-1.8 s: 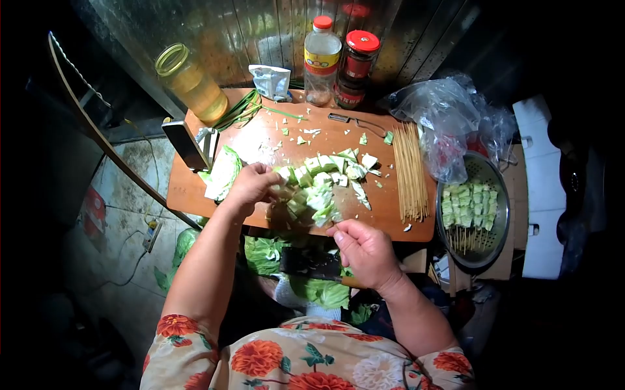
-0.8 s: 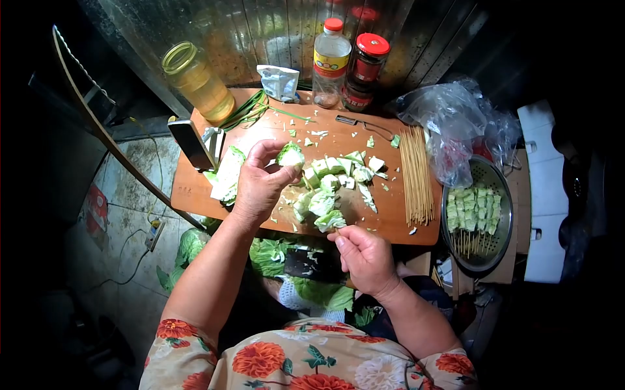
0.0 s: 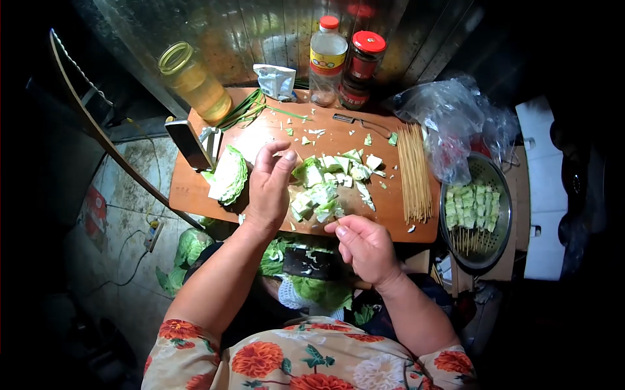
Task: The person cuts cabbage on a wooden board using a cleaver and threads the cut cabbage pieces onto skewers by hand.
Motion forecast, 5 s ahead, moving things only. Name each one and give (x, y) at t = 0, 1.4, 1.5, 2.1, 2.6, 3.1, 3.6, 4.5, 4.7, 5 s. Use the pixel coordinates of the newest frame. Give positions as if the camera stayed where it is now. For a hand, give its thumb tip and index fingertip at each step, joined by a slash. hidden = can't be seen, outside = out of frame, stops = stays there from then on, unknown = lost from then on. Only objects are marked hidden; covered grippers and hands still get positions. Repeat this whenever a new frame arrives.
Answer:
bamboo skewer with cabbage: (318, 196) (333, 184) (335, 184) (327, 192) (315, 202) (312, 201) (316, 195) (299, 191) (303, 194) (314, 203)
leafy cabbage piece: hidden hidden hidden (308, 211) (279, 153) (275, 150) (303, 164) (288, 165) (294, 169) (305, 178)
left hand: (288, 151)/(293, 144) (294, 206)/(292, 201) (299, 207)/(298, 205) (314, 219)/(298, 211) (275, 157)/(273, 146) (278, 159)/(271, 140) (293, 170)/(295, 157) (270, 142)/(298, 145) (284, 150)/(298, 155) (295, 160)/(308, 165)
right hand: (340, 228)/(328, 231) (350, 220)/(338, 226) (351, 221)/(340, 228) (345, 225)/(336, 231) (335, 238)/(331, 242) (334, 235)/(327, 240) (333, 237)/(326, 242) (323, 240)/(315, 247) (326, 238)/(320, 243) (328, 241)/(322, 245)

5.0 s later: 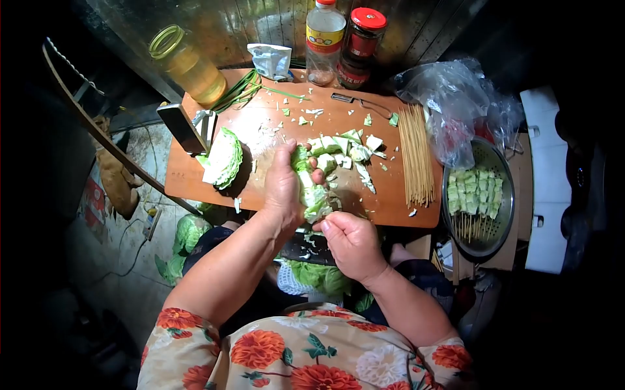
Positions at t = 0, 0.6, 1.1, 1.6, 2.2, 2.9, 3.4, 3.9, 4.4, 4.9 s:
bamboo skewer with cabbage: (311, 185) (345, 149) (346, 151) (344, 151) (358, 146) (385, 138) (388, 142) (387, 150) (380, 151) (380, 152)
leafy cabbage piece: (301, 159) (337, 124) (339, 124) (335, 126) (351, 120) (378, 111) (382, 114) (382, 120) (374, 122) (374, 124)
small cabbage chunk: hidden (314, 176) (312, 177) (309, 164) (306, 156) hidden hidden hidden hidden hidden
left hand: (290, 140)/(303, 146) (300, 174)/(295, 177) (308, 194)/(298, 188) (309, 162)/(311, 158) (304, 155)/(300, 149) (291, 186)/(291, 183) (322, 156)/(314, 159) (328, 162)/(317, 164) (327, 169)/(316, 170) (344, 162)/(337, 160)
right hand: (325, 226)/(319, 230) (362, 198)/(349, 206) (363, 201)/(351, 210) (363, 202)/(350, 212) (374, 199)/(361, 207) (398, 192)/(381, 198) (401, 195)/(386, 201) (399, 201)/(385, 209) (393, 201)/(380, 209) (395, 204)/(381, 212)

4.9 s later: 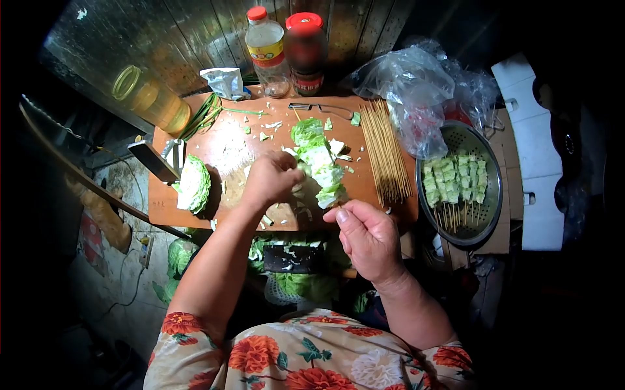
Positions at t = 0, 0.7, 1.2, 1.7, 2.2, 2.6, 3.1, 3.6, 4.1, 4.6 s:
bamboo skewer with cabbage: (318, 161) (286, 178) (282, 179) (283, 183) (282, 181) (258, 182) (267, 188) (277, 193) (418, 127) (443, 185)
leafy cabbage piece: (308, 134) (274, 155) (270, 156) (274, 159) (277, 162) (255, 164) hidden hidden hidden hidden
cabbage piece: (298, 175) (258, 131) (251, 127) (256, 132) (266, 145) (244, 144) hidden hidden hidden hidden
left hand: (299, 173)/(294, 171) (254, 139)/(251, 124) (249, 136)/(245, 123) (253, 142)/(249, 126) (252, 150)/(258, 140) (217, 127)/(229, 118) (245, 140)/(261, 147) (248, 144)/(262, 152) (266, 148)/(277, 147) (278, 161)/(287, 158)
right hand: (341, 212)/(330, 221) (320, 225)/(312, 233) (319, 225)/(310, 233) (314, 228)/(309, 236) (314, 228)/(312, 234) (300, 231)/(296, 238) (296, 236)/(296, 244) (296, 234)/(297, 242) (426, 182)/(408, 181) (448, 215)/(441, 218)

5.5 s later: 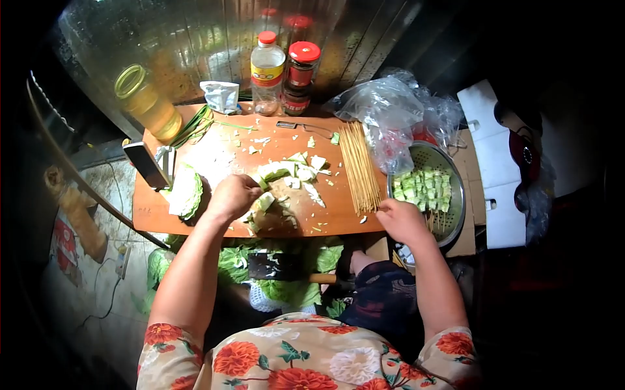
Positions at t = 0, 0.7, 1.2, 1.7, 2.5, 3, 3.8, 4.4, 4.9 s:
bamboo skewer: hidden hidden hidden (338, 184) (271, 185) (267, 184) (283, 168) (281, 166) (267, 192)
pale cabbage piece: hidden hidden hidden (278, 180) (227, 140) (236, 141) (291, 178) (290, 177) (274, 199)
left hand: (260, 191)/(257, 191) (271, 208)/(268, 204) (276, 213)/(260, 195) (279, 180)/(279, 176) (229, 146)/(221, 135) (238, 152)/(231, 135) (287, 193)/(284, 170) (251, 216)/(245, 211) (237, 170)/(235, 161)
right hand: (380, 214)/(382, 210) (357, 199)/(358, 198) (349, 191)/(356, 193) (341, 206)/(345, 211) (303, 218)/(309, 219) (290, 221)/(289, 214) (300, 202)/(299, 204) (302, 202)/(300, 205) (291, 221)/(291, 222)

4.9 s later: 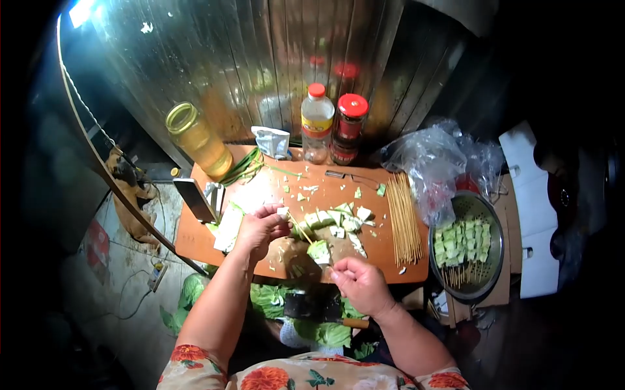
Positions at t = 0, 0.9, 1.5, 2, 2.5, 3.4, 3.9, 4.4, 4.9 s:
bamboo skewer: (312, 245) (312, 243) (330, 233) (333, 229) (328, 236) (313, 244) (327, 238) (333, 232) (335, 236)
pale cabbage piece: (318, 252) (318, 251) (334, 245) (339, 240) (334, 247) (321, 255) (330, 248) (338, 243) (339, 247)
small cabbage piece: (283, 213) (287, 207) (331, 233) (334, 232) (327, 237) (311, 244) hidden hidden hidden
green cabbage piece: hidden hidden hidden (291, 227) (291, 238) (285, 201) (325, 225) (330, 224) (330, 227)
left hand: (285, 218)/(283, 209) (286, 213)/(284, 205) (317, 244)/(323, 232) (287, 225)/(283, 217) (292, 241)/(285, 238) (288, 211)/(281, 194) (316, 225)/(316, 221) (297, 206)/(296, 198) (308, 234)/(302, 232)
right hand: (332, 274)/(332, 274) (330, 274)/(331, 275) (342, 265)/(341, 269) (348, 263)/(347, 264) (344, 269)/(343, 269) (330, 272)/(330, 273) (335, 271)/(336, 272) (345, 263)/(342, 264) (350, 267)/(346, 268)

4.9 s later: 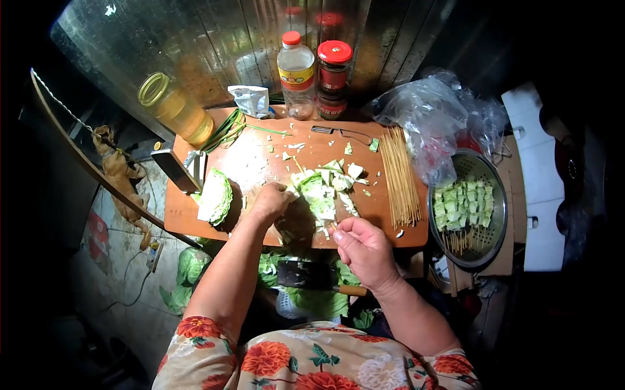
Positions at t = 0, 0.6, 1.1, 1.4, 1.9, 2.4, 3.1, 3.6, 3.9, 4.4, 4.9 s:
bamboo skewer: (317, 197) (308, 202) (285, 206) (280, 205) (286, 206) (290, 204) (300, 200) (282, 200) (269, 198) (277, 210) (286, 205)
pale cabbage piece: (323, 210) (315, 213) (296, 221) (290, 219) (296, 219) (300, 220) (307, 220) (296, 220) (283, 219) (285, 227) (296, 223)
green cabbage piece: (311, 187) (301, 190) (279, 198) (274, 195) (280, 196) (286, 197) (297, 196) (282, 200) (267, 197) (274, 207) (286, 205)
green cabbage piece: (291, 192) (293, 189) (263, 165) (255, 164) (256, 160) (262, 160) (285, 170) (268, 174) (253, 175) (263, 187) (272, 185)
left hand: (295, 196)/(289, 194) (301, 198)/(284, 192) (265, 170)/(263, 158) (260, 170)/(259, 156) (259, 170)/(254, 153) (264, 175)/(257, 151) (277, 172)/(275, 164) (244, 156)/(260, 153) (243, 157)/(266, 157) (258, 174)/(271, 176) (257, 168)/(284, 169)
right hand: (336, 233)/(332, 234) (328, 238)/(325, 237) (311, 243)/(312, 242) (306, 241)/(306, 241) (308, 241)/(310, 244) (313, 242)/(314, 245) (319, 243)/(320, 244) (308, 245)/(311, 245) (302, 247)/(301, 252) (303, 253)/(302, 257) (307, 243)/(305, 250)

